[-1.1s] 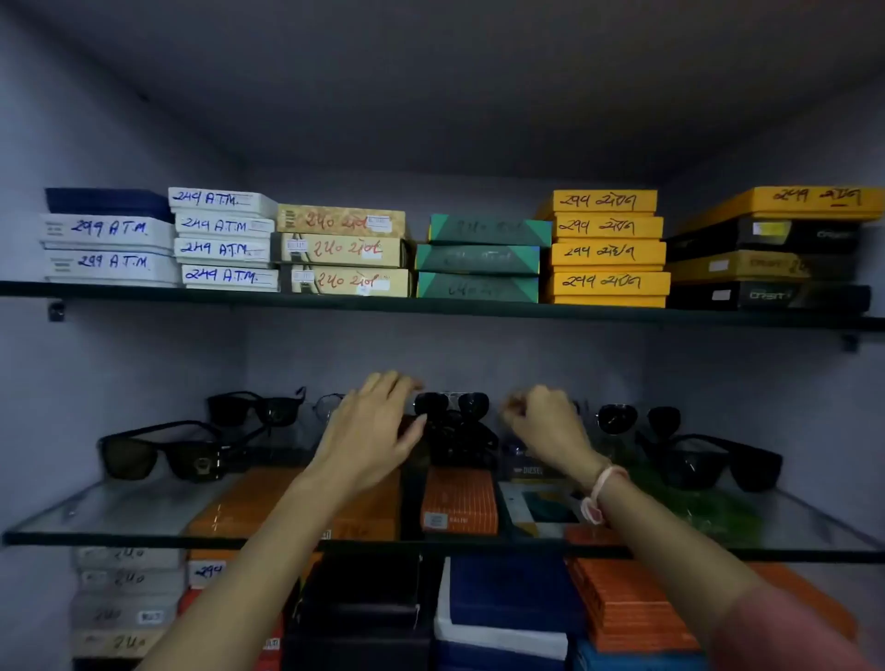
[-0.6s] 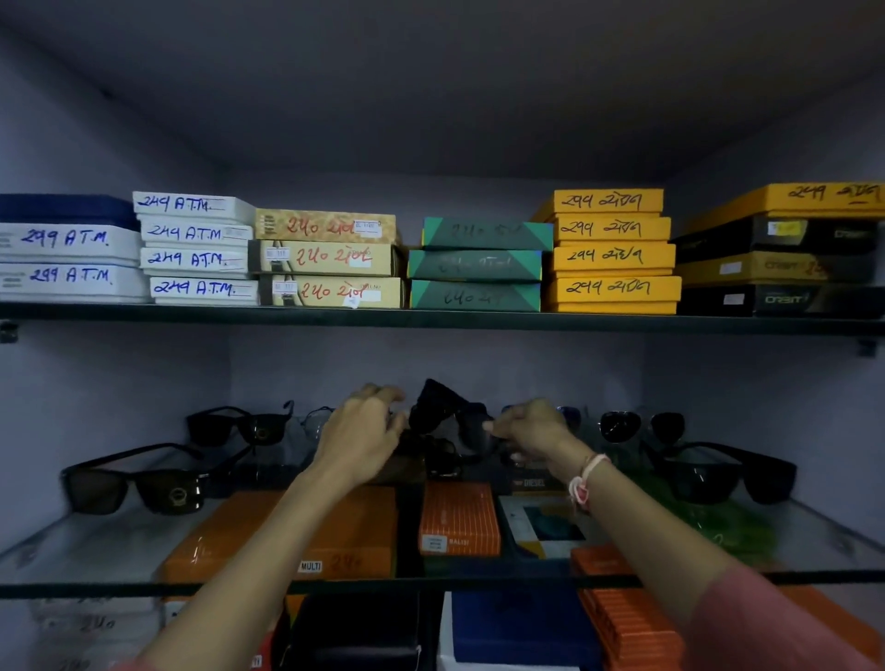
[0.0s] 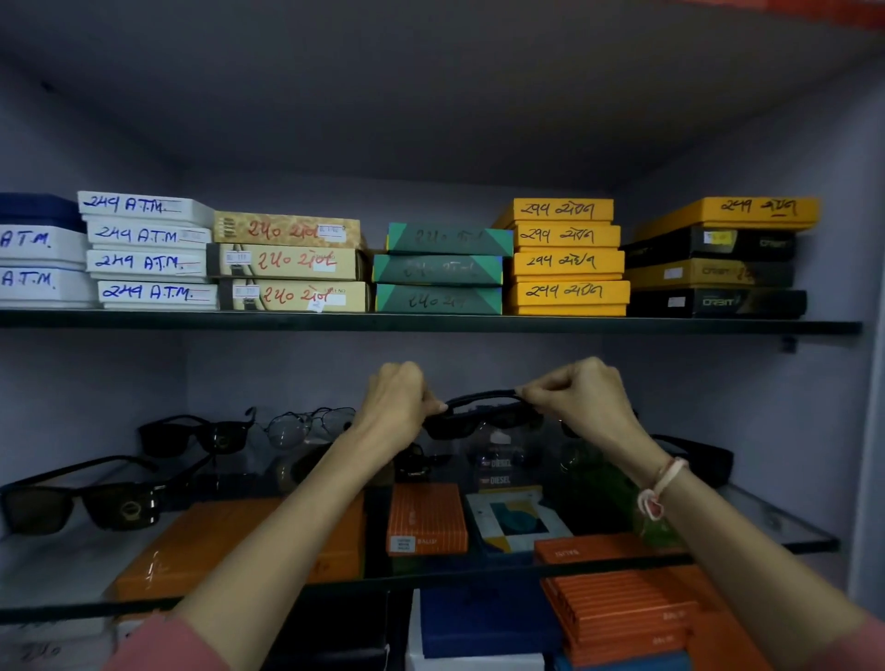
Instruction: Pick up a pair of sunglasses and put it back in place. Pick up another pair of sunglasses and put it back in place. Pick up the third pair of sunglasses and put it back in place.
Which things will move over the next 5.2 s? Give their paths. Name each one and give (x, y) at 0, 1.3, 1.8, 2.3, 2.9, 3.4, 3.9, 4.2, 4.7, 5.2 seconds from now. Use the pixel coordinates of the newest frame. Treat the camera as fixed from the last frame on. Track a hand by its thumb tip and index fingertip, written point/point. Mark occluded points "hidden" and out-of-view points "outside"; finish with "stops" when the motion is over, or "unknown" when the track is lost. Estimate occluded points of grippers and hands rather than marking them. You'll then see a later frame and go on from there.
black sunglasses: (481, 418) (583, 471) (548, 468) stops
dark-framed tinted sunglasses: (404, 462) (404, 462) (375, 447) (396, 415) (431, 445) (430, 470) stops
brown-lens sunglasses: (315, 465) (315, 465) (315, 465) (315, 465) (315, 465) (315, 465) (325, 466) (325, 451) (318, 424) (294, 423)
left hand: (446, 401)/(430, 406) (441, 410)/(415, 434) (343, 452)/(327, 427) (365, 410)/(372, 379) (382, 420)/(360, 433) (376, 445)/(351, 450) (365, 429)/(325, 438) (329, 451)/(304, 437) (288, 428)/(289, 410) (256, 415)/(246, 416)
right hand: (520, 390)/(525, 395) (510, 409)/(555, 395) (395, 457)/(423, 451) (419, 409)/(427, 411) (451, 416)/(478, 406) (446, 443)/(478, 427) (447, 444)/(480, 421) (437, 442)/(468, 426) (331, 406)/(344, 423) (321, 390)/(343, 390)

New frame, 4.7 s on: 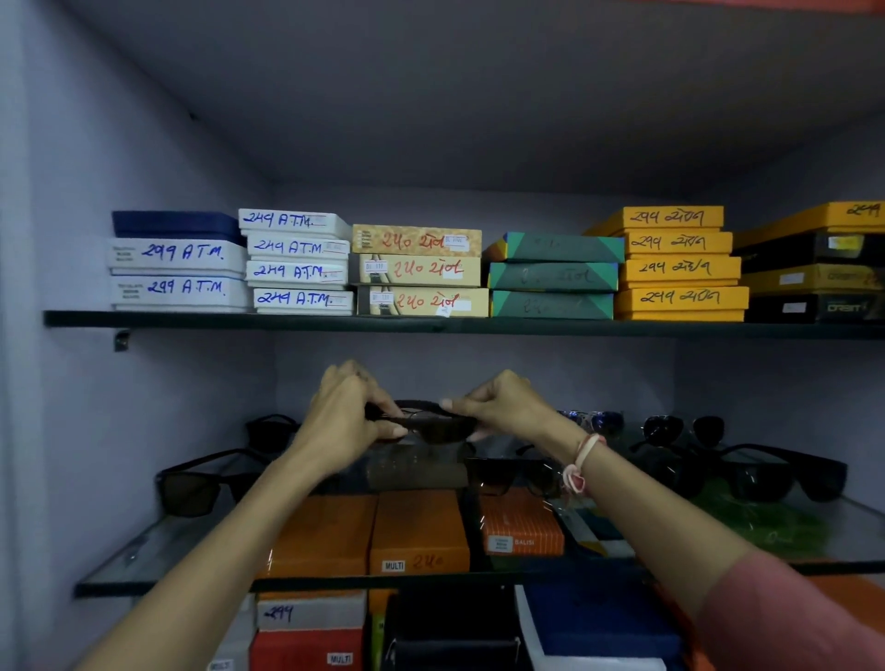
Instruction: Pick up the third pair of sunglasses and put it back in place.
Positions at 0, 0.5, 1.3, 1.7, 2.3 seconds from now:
brown-lens sunglasses: (426, 423) (407, 422) (396, 474) stops
left hand: (404, 427)/(402, 410) (377, 414)/(363, 414) (342, 449)/(322, 455) (355, 434)/(320, 452) (250, 472)/(263, 455)
right hand: (442, 407)/(452, 423) (436, 391)/(452, 391) (453, 435)/(466, 441) (434, 439)/(463, 452) (398, 465)/(397, 455)

